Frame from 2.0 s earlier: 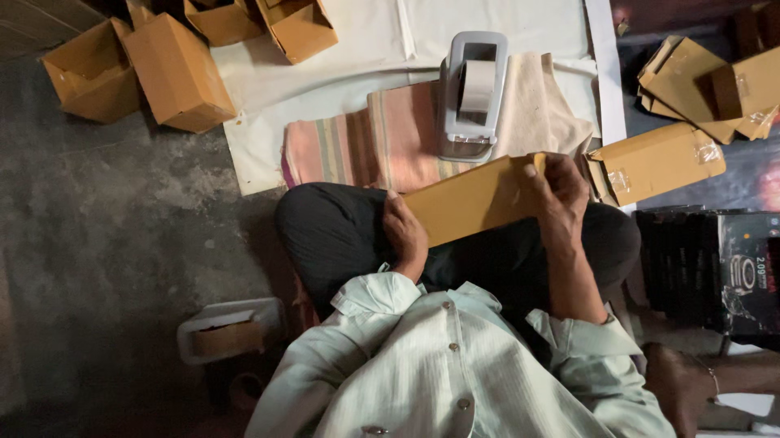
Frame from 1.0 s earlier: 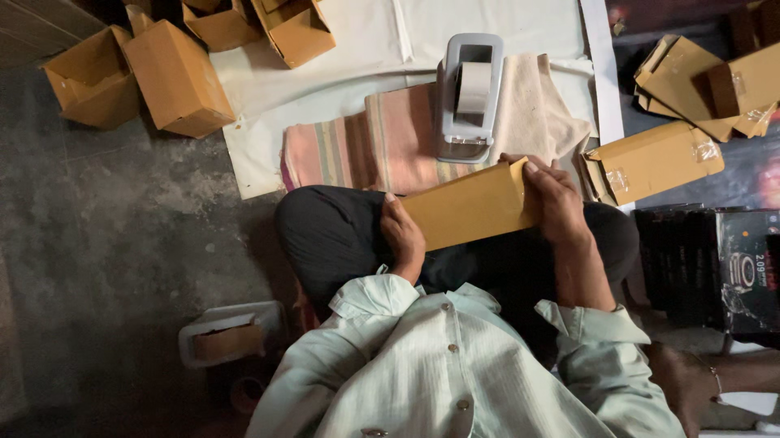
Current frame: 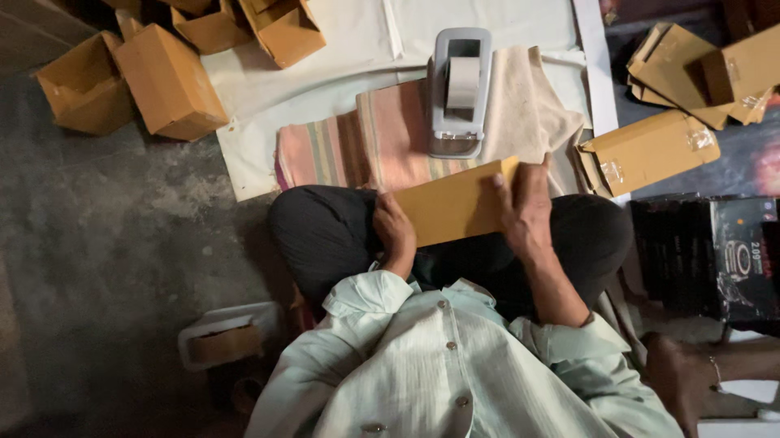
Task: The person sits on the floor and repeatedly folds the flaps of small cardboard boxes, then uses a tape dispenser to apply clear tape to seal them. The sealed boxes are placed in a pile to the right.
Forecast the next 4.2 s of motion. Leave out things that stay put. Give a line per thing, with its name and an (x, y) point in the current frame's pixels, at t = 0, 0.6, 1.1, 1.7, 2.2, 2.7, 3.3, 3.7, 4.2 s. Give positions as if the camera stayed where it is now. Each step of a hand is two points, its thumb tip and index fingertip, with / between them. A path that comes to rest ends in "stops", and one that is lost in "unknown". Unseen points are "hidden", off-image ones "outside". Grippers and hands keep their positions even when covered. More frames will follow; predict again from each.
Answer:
flat brown cardboard box: (453, 204) (452, 194) (451, 185) (459, 186) (460, 180) (449, 188) (443, 190) (433, 198) (429, 195)
left hand: (388, 193)/(392, 196) (392, 172)/(399, 186) (415, 166)/(402, 161) (420, 165)/(411, 152) (460, 216)/(440, 147) (495, 225)/(471, 159) (471, 231)/(458, 157) (489, 240)/(478, 166) (408, 176)/(381, 166)
right hand: (495, 180)/(516, 166) (493, 169)/(499, 144) (498, 162)/(501, 148) (510, 148)/(502, 144) (492, 167)/(490, 157) (481, 174)/(490, 157) (488, 172)/(490, 158) (478, 178)/(478, 163) (468, 168)/(465, 147)

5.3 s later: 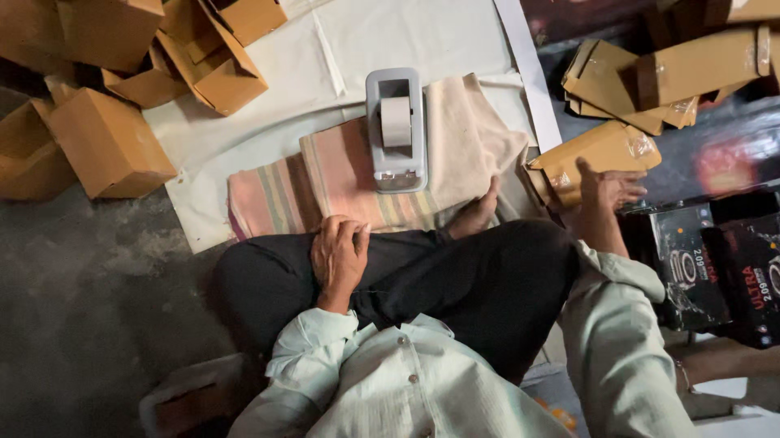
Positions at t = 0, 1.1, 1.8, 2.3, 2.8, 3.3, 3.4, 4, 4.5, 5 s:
flat brown cardboard box: (597, 158) (397, 234) (390, 262) (391, 275) (391, 279) (386, 285) (387, 284) (405, 256) (408, 247) (408, 249)
left hand: (370, 228)/(359, 227) (368, 227)/(356, 201) (384, 235)/(345, 195) (384, 233)/(359, 211) (367, 227)/(370, 220) (377, 234)/(371, 227) (381, 234)/(372, 231) (364, 183)/(361, 182) (385, 162)/(379, 178) (390, 164)/(389, 168)
right hand: (578, 158)/(652, 174) (407, 248)/(413, 212) (413, 247)/(395, 232) (405, 223)/(409, 215) (407, 219)/(399, 216) (407, 231)/(403, 220) (399, 234)/(406, 225) (416, 206)/(418, 211) (416, 192)/(417, 200) (411, 193)/(414, 199)

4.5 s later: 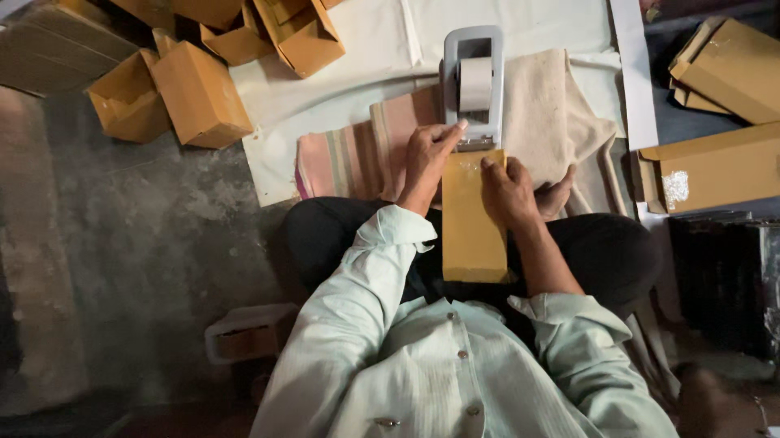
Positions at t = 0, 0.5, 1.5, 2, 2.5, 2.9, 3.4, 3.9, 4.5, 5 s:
flat brown cardboard box: (474, 217) (474, 217) (469, 225) (468, 229) (473, 236) (475, 242) (468, 237) (460, 256) (459, 262) (448, 252)
left hand: (462, 127)/(453, 145) (467, 130)/(464, 134) (459, 169)/(458, 171) (464, 173)/(461, 174) (449, 151)/(457, 169) (464, 152)/(468, 160) (470, 161)/(469, 173) (446, 192)/(450, 199) (469, 233)/(455, 217) (454, 204)/(436, 198)
right hand: (488, 162)/(488, 171) (485, 162)/(485, 170) (490, 171)/(485, 179) (477, 175)/(483, 171) (478, 182)/(479, 180) (481, 192)/(480, 188) (479, 187)/(482, 182) (466, 223)/(472, 208) (465, 252)/(468, 227) (453, 237)/(459, 219)

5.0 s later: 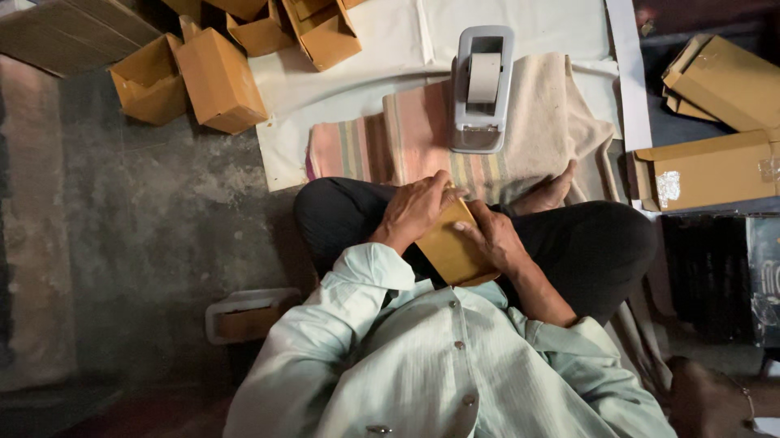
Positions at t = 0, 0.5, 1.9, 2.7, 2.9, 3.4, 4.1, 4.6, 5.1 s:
flat brown cardboard box: (451, 240) (448, 211) (446, 198) (441, 207) (440, 209) (440, 210) (437, 208) (437, 215) (430, 222)
left hand: (459, 191)/(443, 186) (396, 157)/(392, 160) (479, 171)/(471, 141) (489, 159)/(481, 155) (489, 158)/(483, 156) (491, 163)/(487, 161) (486, 158)/(481, 150) (495, 170)/(483, 169) (441, 186)/(425, 160)
right hand: (457, 225)/(463, 210) (483, 210)/(489, 197) (506, 196)/(511, 180) (486, 195)/(500, 189) (479, 198)/(498, 165) (491, 193)/(502, 168) (476, 196)/(491, 166) (475, 203)/(488, 182) (464, 201)/(478, 175)

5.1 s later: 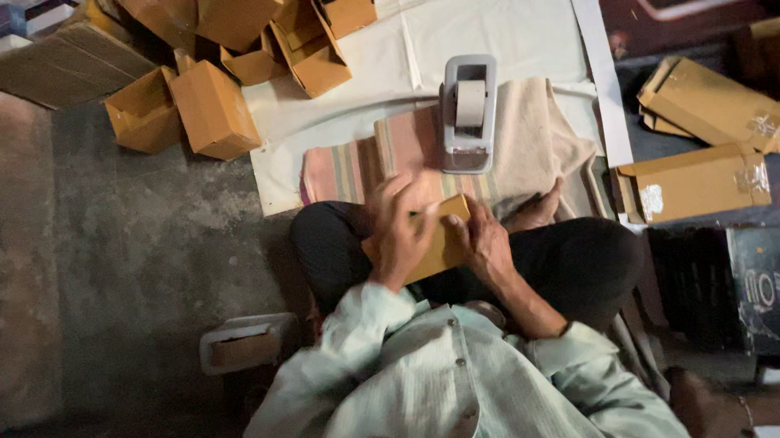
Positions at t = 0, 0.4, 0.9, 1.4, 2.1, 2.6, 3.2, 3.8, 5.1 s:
flat brown cardboard box: (423, 240) (437, 226) (463, 215) (461, 207) (456, 207) (455, 206) (514, 188) hidden hidden
flat brown cardboard box: hidden hidden hidden hidden hidden hidden (766, 168) (766, 168) (680, 173)
left hand: (432, 205)/(416, 181) (388, 214)/(377, 196) (416, 180)/(415, 182) (428, 187)/(411, 173) (411, 179)/(410, 176) (411, 178)/(408, 177) (380, 174)/(409, 184) (437, 200)/(433, 200) (447, 206)/(438, 213)
right hand: (455, 218)/(467, 192) (483, 209)/(497, 179) (510, 196)/(510, 186) (515, 183)/(514, 174) (497, 189)/(504, 177) (499, 184)/(508, 172) (575, 178)/(561, 168) (515, 218)/(523, 195) (590, 162)/(595, 149)

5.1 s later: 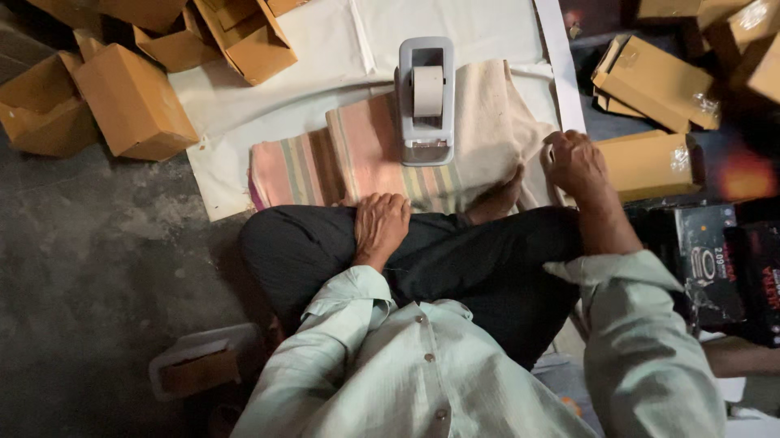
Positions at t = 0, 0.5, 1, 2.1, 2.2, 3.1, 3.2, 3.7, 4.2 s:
flat brown cardboard box: (634, 164) (641, 170) (618, 154) (414, 284) (418, 283) (440, 290) (442, 292) (441, 272) (416, 248)
left hand: (407, 202)/(399, 208) (408, 204)/(399, 209) (505, 251)/(460, 176) (392, 208)/(384, 198) (394, 211)/(385, 195) (403, 208)/(399, 209) (407, 212)/(397, 206) (435, 204)/(422, 195) (436, 188)/(427, 170)
right hand: (544, 150)/(549, 137) (593, 173)/(594, 166) (585, 144)/(624, 85) (434, 206)/(437, 204) (440, 198)/(440, 210) (451, 205)/(451, 190) (456, 202)/(450, 197) (454, 196)/(455, 190) (441, 132)/(449, 145)

